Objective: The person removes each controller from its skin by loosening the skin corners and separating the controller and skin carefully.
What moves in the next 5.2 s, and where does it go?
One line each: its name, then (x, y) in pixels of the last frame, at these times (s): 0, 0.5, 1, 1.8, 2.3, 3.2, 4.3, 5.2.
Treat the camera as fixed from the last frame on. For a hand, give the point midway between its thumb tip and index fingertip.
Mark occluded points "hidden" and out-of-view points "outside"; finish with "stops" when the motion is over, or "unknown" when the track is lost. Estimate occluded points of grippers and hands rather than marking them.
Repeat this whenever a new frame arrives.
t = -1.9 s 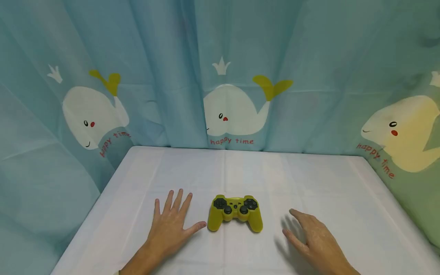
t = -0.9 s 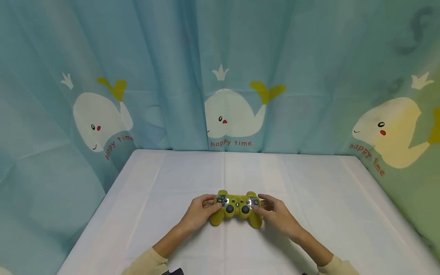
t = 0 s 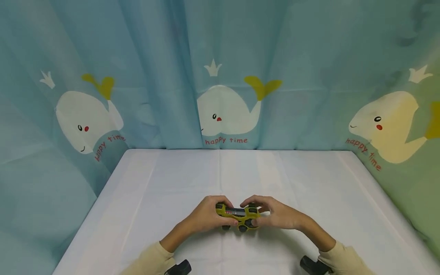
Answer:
right hand: (246, 215) (240, 205) (240, 208) (240, 210) (238, 209) (245, 205) (245, 208) (255, 212)

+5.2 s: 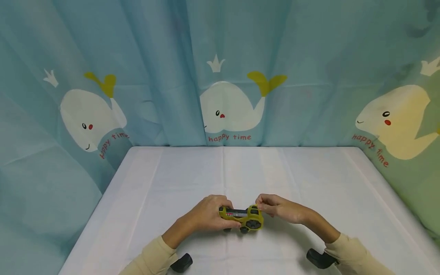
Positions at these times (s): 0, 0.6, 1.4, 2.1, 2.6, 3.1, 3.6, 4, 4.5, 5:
right hand: (259, 210) (258, 210) (259, 207) (245, 215) (248, 219) (252, 219) (259, 222) (263, 222) (258, 211) (258, 214)

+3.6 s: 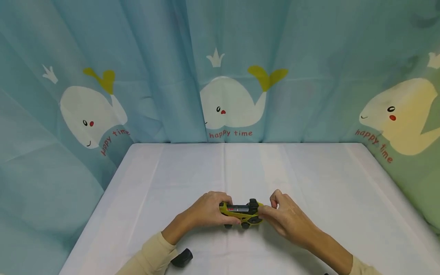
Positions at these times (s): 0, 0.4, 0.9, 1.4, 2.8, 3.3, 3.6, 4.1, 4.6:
black game controller: (241, 211) (241, 213) (240, 210) (239, 212) (240, 215) (238, 216) (239, 215) (236, 218) (234, 220)
yellow silicone controller skin: (241, 216) (242, 219) (241, 216) (241, 217) (241, 221) (238, 223) (237, 222) (229, 221) (224, 224)
right hand: (259, 218) (264, 219) (259, 207) (259, 210) (266, 220) (246, 214) (242, 217) (234, 226) (234, 228)

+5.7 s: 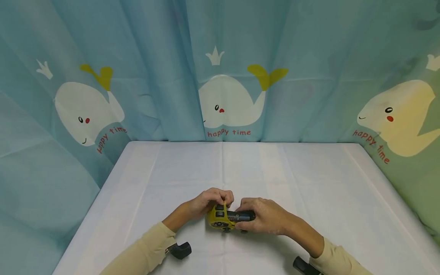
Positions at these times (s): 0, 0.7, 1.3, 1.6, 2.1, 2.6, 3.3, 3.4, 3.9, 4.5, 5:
left hand: (224, 206) (221, 200) (212, 210) (213, 209) (217, 214) (225, 215) (224, 214) (225, 214) (222, 211) (214, 214) (216, 217)

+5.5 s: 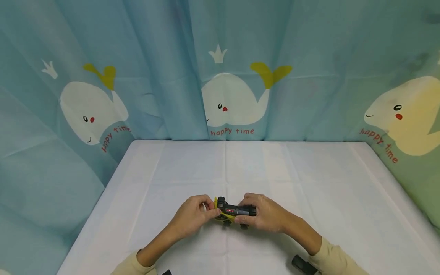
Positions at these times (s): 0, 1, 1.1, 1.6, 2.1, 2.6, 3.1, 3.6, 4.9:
left hand: (217, 213) (210, 207) (210, 208) (208, 210) (207, 212) (210, 211) (212, 208) (211, 213) (209, 212)
right hand: (235, 219) (234, 216) (234, 216) (234, 215) (236, 212) (235, 211) (235, 213) (236, 214) (240, 205)

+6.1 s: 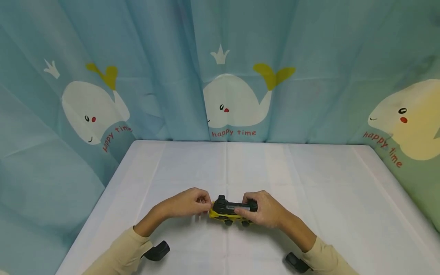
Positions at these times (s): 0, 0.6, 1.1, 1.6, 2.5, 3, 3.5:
left hand: (210, 210) (209, 213) (208, 212) (209, 213) (209, 217) (206, 219) (212, 208)

